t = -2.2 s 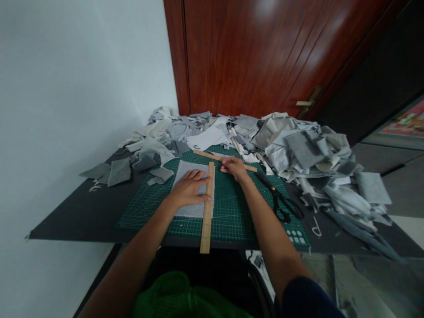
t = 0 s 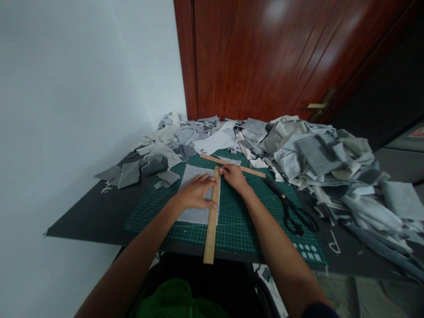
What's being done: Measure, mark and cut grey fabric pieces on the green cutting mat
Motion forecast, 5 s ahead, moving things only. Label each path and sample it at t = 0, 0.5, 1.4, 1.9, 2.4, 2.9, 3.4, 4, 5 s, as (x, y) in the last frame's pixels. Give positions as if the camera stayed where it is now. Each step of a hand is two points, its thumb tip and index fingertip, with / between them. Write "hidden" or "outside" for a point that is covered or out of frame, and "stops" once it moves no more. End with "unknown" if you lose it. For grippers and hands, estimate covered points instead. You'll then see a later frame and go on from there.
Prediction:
pink tailor's chalk: (221, 170) (222, 171) (225, 175) (221, 174) (221, 178) (222, 174) (220, 183) (225, 175) (226, 173)
right hand: (221, 170)/(220, 174) (222, 172)/(220, 177) (224, 174)/(222, 178) (223, 173)/(220, 177) (222, 177)/(220, 181) (222, 173)/(219, 177) (222, 182)/(220, 187) (226, 173)/(223, 177) (227, 170)/(225, 173)

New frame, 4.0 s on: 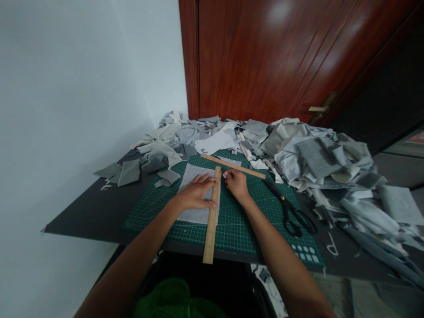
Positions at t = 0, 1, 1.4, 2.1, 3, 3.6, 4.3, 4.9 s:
pink tailor's chalk: (225, 175) (226, 173) (226, 173) (224, 174) (221, 180) (221, 191) stops
right hand: (226, 173)/(223, 177) (227, 170)/(225, 174) (227, 171)/(225, 174) (225, 173)/(222, 175) (222, 179)/(219, 181) (221, 191)/(220, 194) (221, 193)/(219, 196) (222, 190)/(220, 192)

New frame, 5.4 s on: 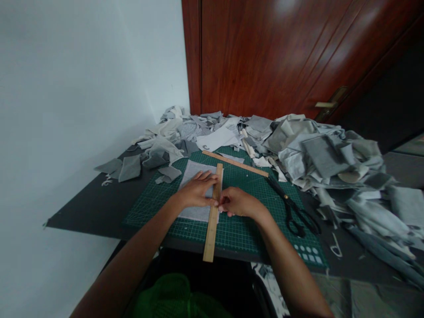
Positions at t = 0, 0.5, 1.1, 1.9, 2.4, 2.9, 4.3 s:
pink tailor's chalk: (220, 208) (222, 197) (220, 220) (221, 206) (225, 205) (220, 212) (226, 169)
right hand: (221, 209)/(221, 211) (225, 197)/(222, 200) (219, 222)/(221, 222) (222, 207)/(221, 210) (222, 208)/(222, 210) (221, 213)/(220, 215) (227, 169)/(224, 170)

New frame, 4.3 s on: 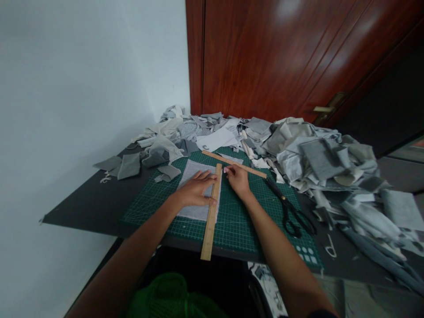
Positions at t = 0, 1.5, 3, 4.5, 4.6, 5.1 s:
wide wooden ruler: (213, 209) (213, 209) (213, 209) (210, 208) (213, 208) (239, 200)
pink tailor's chalk: (225, 170) (224, 171) (221, 199) (241, 191) stops
left hand: (215, 205)/(218, 184) (215, 206)/(220, 183) (216, 205)/(220, 183) (197, 209)/(201, 202) (197, 207)/(199, 202) (197, 209)/(195, 202)
right hand: (226, 169)/(223, 171) (225, 171)/(221, 173) (223, 200)/(220, 203) (190, 272)/(189, 232) (201, 261)/(198, 234) (266, 224)/(262, 209)

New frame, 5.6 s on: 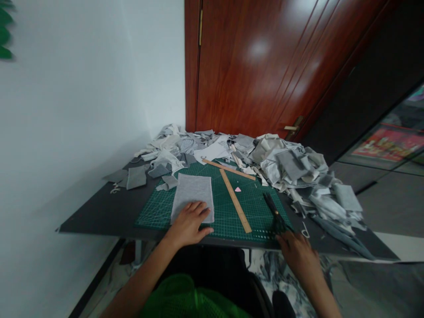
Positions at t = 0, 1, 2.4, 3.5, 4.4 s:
large black scissors: (276, 215) (240, 263) (230, 261) hidden (225, 249)
light grey rectangular fabric piece: (193, 197) (197, 203) stops
left hand: (211, 230)/(211, 213) (217, 239)/(220, 220) (220, 251)/(217, 225) stops
right hand: (280, 238)/(282, 244) outside/(234, 279) (234, 293)/(230, 275) unknown

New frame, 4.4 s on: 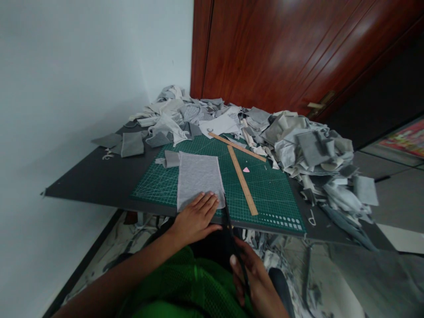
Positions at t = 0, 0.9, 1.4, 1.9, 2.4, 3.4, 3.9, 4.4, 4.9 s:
large black scissors: (231, 231) (231, 232) (230, 233) (230, 234) (230, 233) (230, 226) (228, 220) stops
right hand: (234, 253)/(229, 239) (232, 257)/(228, 242) (232, 257)/(228, 243) (232, 257)/(228, 243) (232, 258)/(229, 242) (233, 246)/(231, 237) (230, 240)/(230, 229) stops

